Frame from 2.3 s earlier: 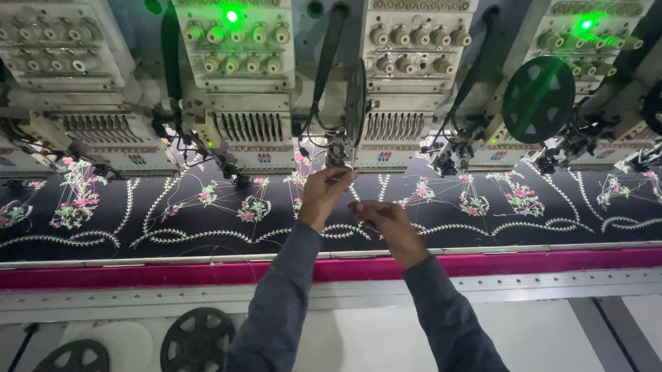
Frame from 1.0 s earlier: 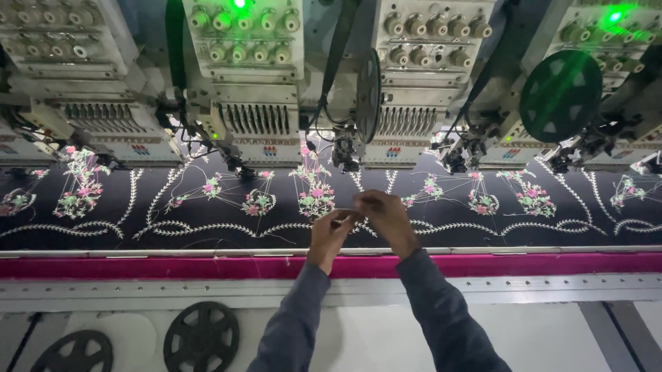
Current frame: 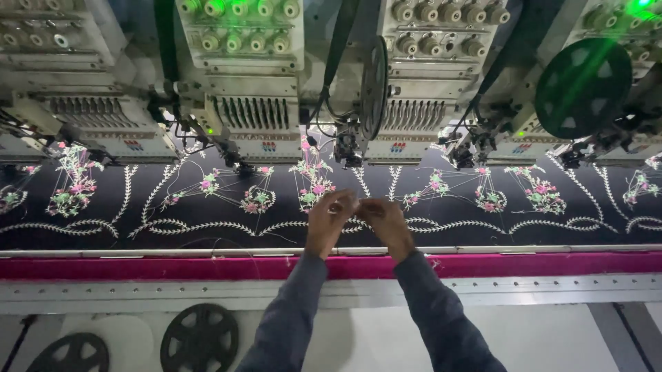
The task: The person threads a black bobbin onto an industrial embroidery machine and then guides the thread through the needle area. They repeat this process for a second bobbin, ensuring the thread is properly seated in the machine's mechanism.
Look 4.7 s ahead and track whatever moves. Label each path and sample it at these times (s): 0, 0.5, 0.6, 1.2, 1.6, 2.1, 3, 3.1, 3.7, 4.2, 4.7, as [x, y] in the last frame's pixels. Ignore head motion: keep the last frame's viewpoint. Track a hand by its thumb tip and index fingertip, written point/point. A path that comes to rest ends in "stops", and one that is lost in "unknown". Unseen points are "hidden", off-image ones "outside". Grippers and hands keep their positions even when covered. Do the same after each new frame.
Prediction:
thin silvery sequin thread: [357, 205] [349, 202] [348, 200] [340, 190] [338, 177] [337, 168] [339, 162] stops
left hand: [356, 201]/[352, 191] [351, 201]/[350, 195] [349, 201]/[349, 196] [338, 188]/[338, 184] [334, 177]/[334, 174] [329, 164]/[326, 163] stops
right hand: [352, 211]/[352, 202] [345, 210]/[344, 204] [340, 210]/[341, 204] [339, 193]/[340, 189] [340, 178]/[340, 176] [344, 174]/[347, 172] [350, 174]/[350, 172] stops

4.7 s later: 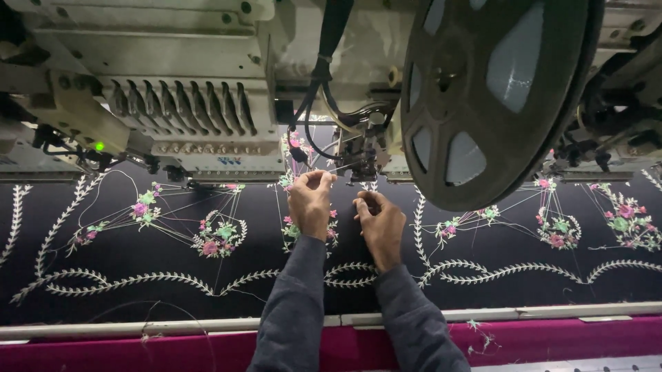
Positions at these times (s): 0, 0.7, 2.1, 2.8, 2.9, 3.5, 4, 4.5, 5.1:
right hand: [361, 201]/[360, 196] [351, 191]/[354, 194] [346, 183]/[350, 186] stops

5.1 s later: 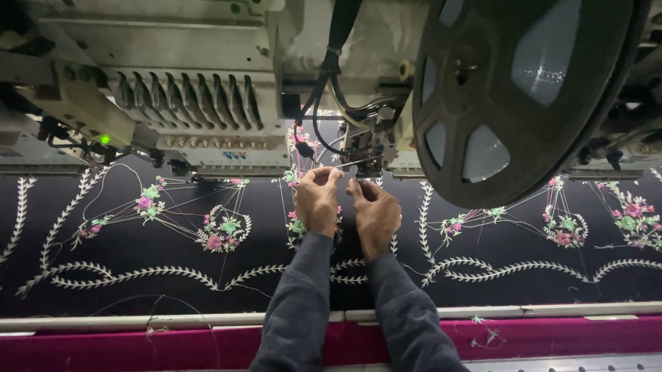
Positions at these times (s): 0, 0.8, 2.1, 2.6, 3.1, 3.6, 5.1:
left hand: [340, 170]/[335, 171] [340, 170]/[333, 171] [344, 173]/[338, 172] [352, 172]/[345, 168] [351, 173]/[349, 170] [350, 178]/[354, 173] [357, 175]/[346, 164]

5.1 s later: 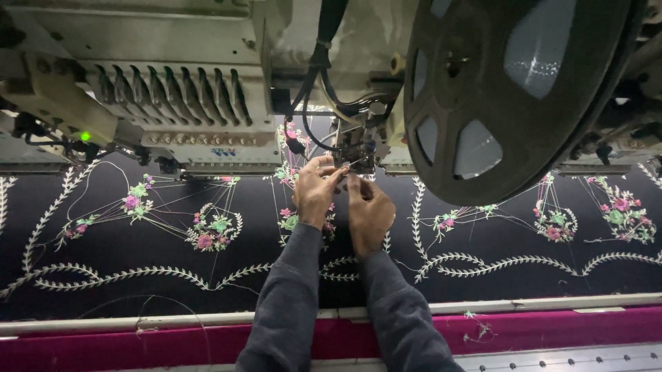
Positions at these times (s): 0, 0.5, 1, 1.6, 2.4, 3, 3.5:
thin silvery sequin thread: [351, 164] [351, 163] [350, 164] [356, 169] [355, 169] [358, 173] [355, 181]
left hand: [348, 171]/[338, 160] [347, 170]/[336, 159] [344, 172]/[332, 160] [350, 187]/[351, 179] [349, 185]/[353, 172] [349, 187]/[357, 175] [349, 193]/[354, 189]
right hand: [348, 172]/[352, 177] [360, 182]/[361, 170] [359, 181]/[361, 169] [357, 188]/[359, 171] [354, 189]/[357, 170] [365, 195]/[371, 174] [352, 194]/[359, 192]

